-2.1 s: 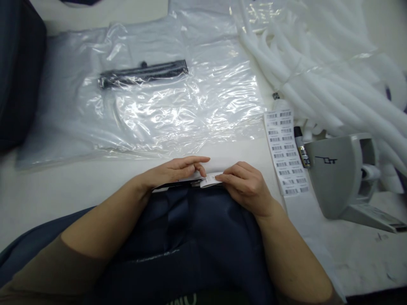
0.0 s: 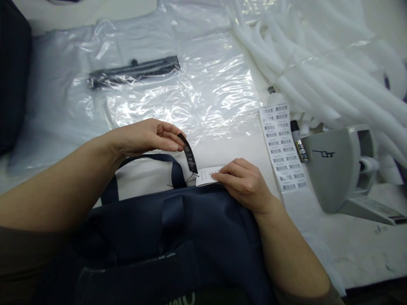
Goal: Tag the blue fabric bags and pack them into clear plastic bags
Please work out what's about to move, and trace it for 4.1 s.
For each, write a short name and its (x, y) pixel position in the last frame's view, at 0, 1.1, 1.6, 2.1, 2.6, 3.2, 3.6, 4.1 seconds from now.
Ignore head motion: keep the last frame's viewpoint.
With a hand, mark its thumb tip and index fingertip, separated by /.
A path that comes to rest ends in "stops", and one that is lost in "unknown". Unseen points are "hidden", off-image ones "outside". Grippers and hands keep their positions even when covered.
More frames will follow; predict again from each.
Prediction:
black and white hang tags: (197, 169) (191, 169) (193, 167) (193, 175) (191, 169) (200, 174) (201, 169) (210, 169)
left hand: (180, 149)/(184, 140) (175, 149)/(184, 137) (177, 155)/(182, 142) (168, 156)/(177, 159) (165, 144)/(170, 161) (171, 144)/(184, 143) (188, 151)/(188, 161) (209, 148)/(219, 145)

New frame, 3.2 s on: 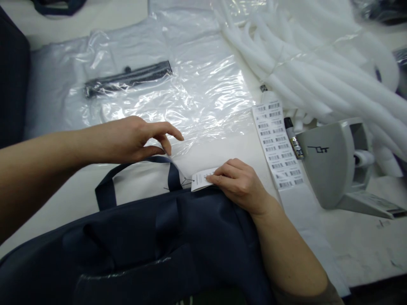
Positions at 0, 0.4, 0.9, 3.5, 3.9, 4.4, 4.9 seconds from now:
navy blue fabric bag: (146, 250) (146, 250) (146, 250) (120, 230) outside outside outside
black and white hang tags: (193, 175) (193, 171) (201, 171) hidden hidden hidden hidden
left hand: (162, 148)/(176, 146) (178, 153)/(179, 163) (198, 149)/(209, 146) (151, 198)/(148, 202) (31, 283)/(52, 238) (69, 274)/(92, 258) outside

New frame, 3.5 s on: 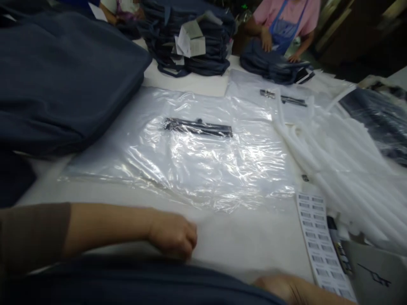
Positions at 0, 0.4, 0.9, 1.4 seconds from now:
navy blue fabric bag: (146, 284) outside outside outside
left hand: (185, 250)/(181, 254) outside/(115, 277) outside outside

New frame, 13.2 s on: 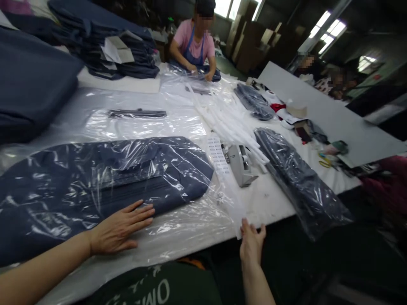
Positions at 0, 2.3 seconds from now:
navy blue fabric bag: (105, 188) (130, 197)
clear plastic packing bag: (114, 199) (131, 200)
left hand: (139, 242)/(155, 220) outside
right hand: (244, 221)/(258, 219) (225, 191)/(225, 199)

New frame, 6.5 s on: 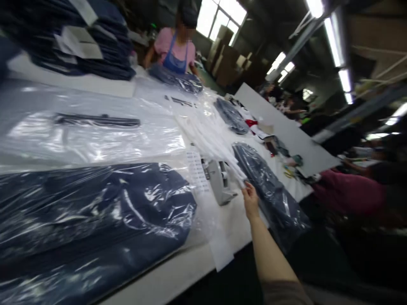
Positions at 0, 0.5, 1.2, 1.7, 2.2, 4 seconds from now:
navy blue fabric bag: hidden hidden (21, 268) (35, 261) (31, 249) outside
clear plastic packing bag: hidden hidden (11, 274) (27, 267) (22, 256) outside
right hand: (242, 188)/(245, 184) (243, 192)/(239, 194) outside/(31, 262) outside (115, 273)/(113, 279) (129, 247)/(127, 217)

